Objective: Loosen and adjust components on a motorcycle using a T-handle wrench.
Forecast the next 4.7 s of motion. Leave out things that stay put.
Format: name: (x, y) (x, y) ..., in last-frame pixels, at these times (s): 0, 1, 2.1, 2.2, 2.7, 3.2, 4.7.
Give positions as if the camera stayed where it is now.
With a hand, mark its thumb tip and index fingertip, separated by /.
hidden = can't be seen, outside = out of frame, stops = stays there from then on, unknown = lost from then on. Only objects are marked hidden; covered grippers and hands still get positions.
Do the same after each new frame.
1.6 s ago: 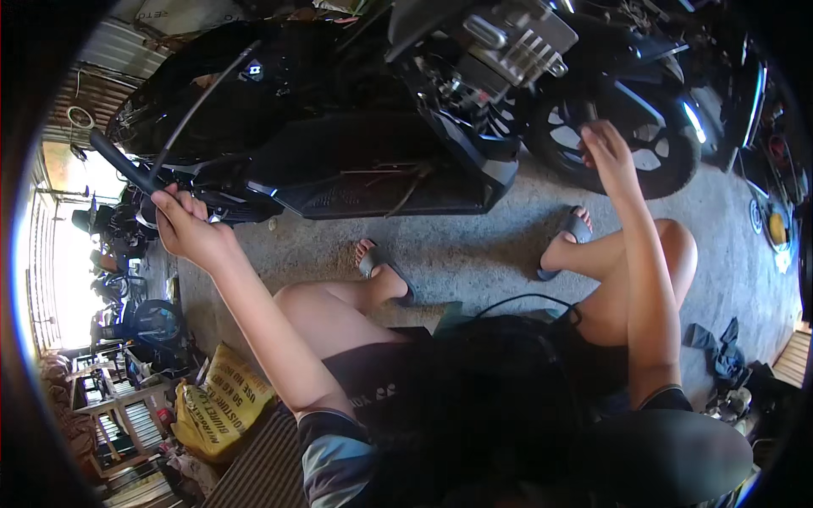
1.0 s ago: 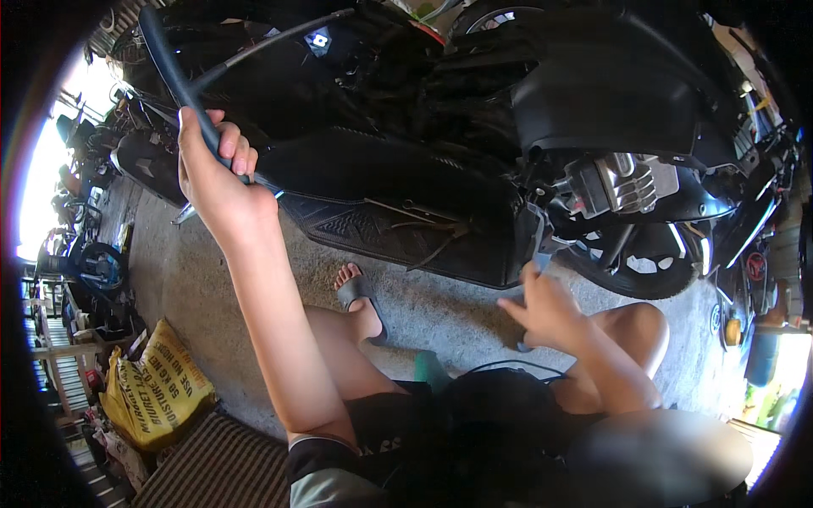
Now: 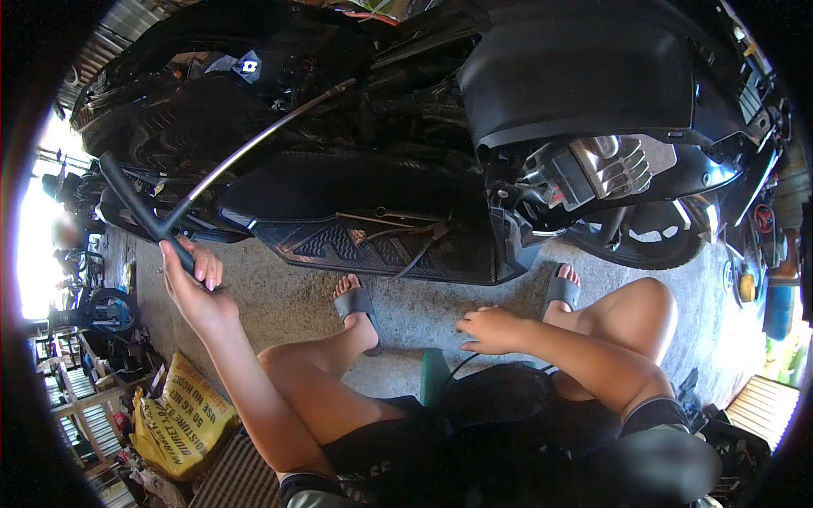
T-handle wrench with black grip: (229, 163) (293, 170) (260, 163) (263, 157) (222, 155) (217, 159) (261, 138)
left hand: (160, 247)/(184, 243) (245, 231)/(230, 220) (183, 220)/(191, 212) (180, 220)/(188, 213) (163, 226)/(173, 218) (165, 222)/(174, 215) (207, 189)/(217, 197)

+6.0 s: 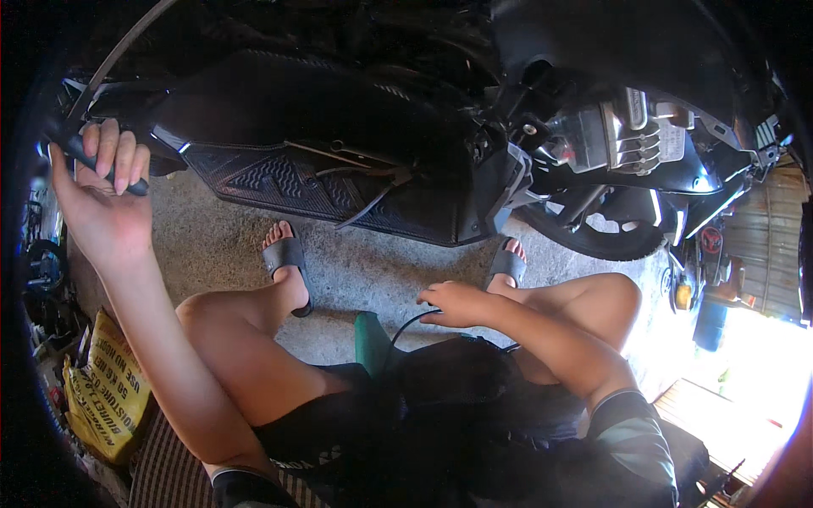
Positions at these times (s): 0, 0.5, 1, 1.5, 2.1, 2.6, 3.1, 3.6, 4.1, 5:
T-handle wrench with black grip: (112, 60) (205, 11) outside outside outside outside outside outside outside (249, 37)
left hand: (62, 145)/(94, 157) (76, 118)/(116, 138) (106, 87)/(145, 109) (148, 80)/(167, 106) (148, 87)/(170, 111) (175, 51)/(203, 80) (205, 32)/(231, 67) (258, 10)/(250, 41) outside/(233, 9) (238, 55)/(253, 24)
right hand: (422, 323)/(421, 304) (422, 320)/(422, 302) (414, 316)/(415, 301) (410, 306)/(407, 298) (400, 297)/(399, 292) (401, 297)/(399, 290) (405, 297)/(404, 289) (406, 303)/(401, 292) (398, 291)/(384, 280) (263, 20)/(214, 6)

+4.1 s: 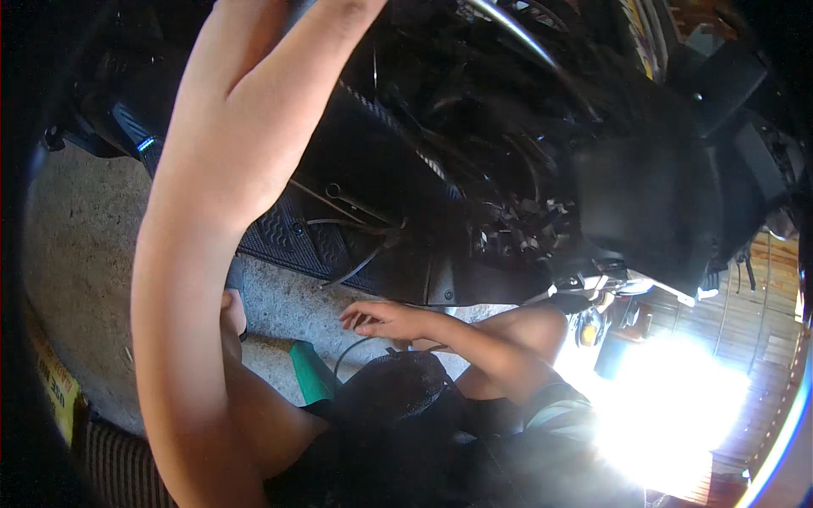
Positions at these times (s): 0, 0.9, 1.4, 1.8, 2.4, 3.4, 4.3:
T-handle wrench with black grip: (493, 13) (337, 36) outside (310, 15) (354, 39) (316, 107) (289, 128)
left hand: outside (330, 71)/(350, 19) outside (353, 4)/(355, 42) (308, 27)/(339, 55) (346, 47)/(326, 93) (320, 76)/(318, 76)
right hand: (359, 337)/(342, 323) (362, 18)/outside outside (376, 37)/outside (442, 46)/outside (383, 95)/(378, 59) (397, 146)/(369, 79)

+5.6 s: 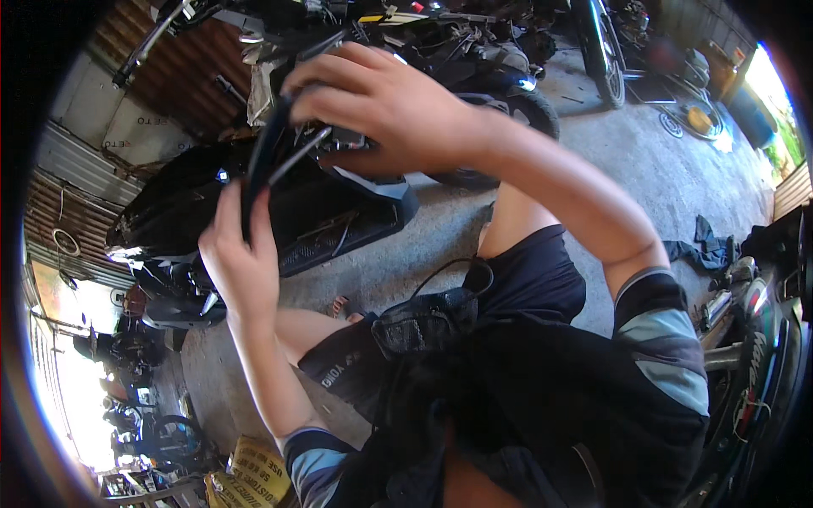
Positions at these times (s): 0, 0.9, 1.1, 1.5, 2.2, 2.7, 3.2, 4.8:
T-handle wrench with black grip: (286, 163) (289, 113) (274, 104) (283, 111) (271, 126) (265, 142) (260, 148) hidden
left hand: (257, 186)/(245, 173) (291, 119)/(281, 110) (294, 112)/(282, 79) (291, 119)/(275, 121) (290, 129)/(273, 123) (290, 150)/(267, 141) (286, 143)/(269, 142) (300, 120)/(274, 115)
right hand: (335, 149)/(300, 112) (304, 117)/(303, 105) (307, 112)/(307, 103) (308, 102)/(309, 100) (305, 125)/(297, 114) (295, 132)/(292, 116) (287, 140)/(288, 119) unknown

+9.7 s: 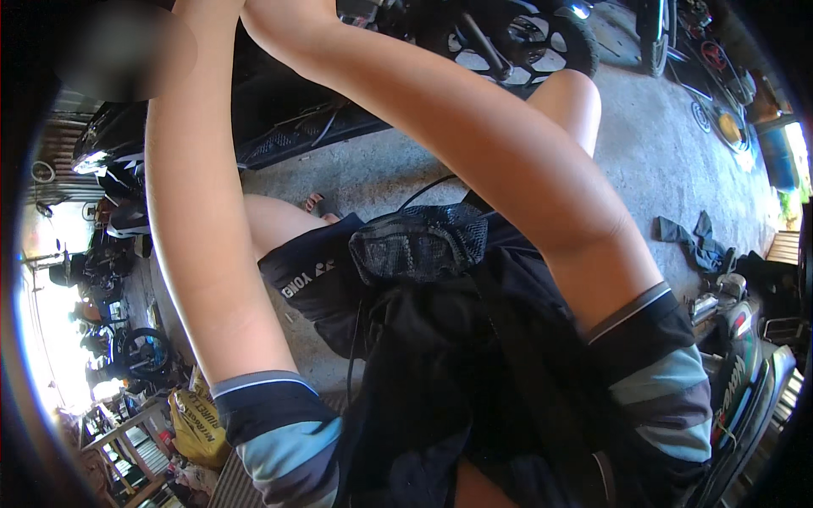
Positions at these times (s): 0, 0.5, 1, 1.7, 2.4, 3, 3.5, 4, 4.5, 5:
left hand: outside outside outside outside outside (210, 5)/outside unknown

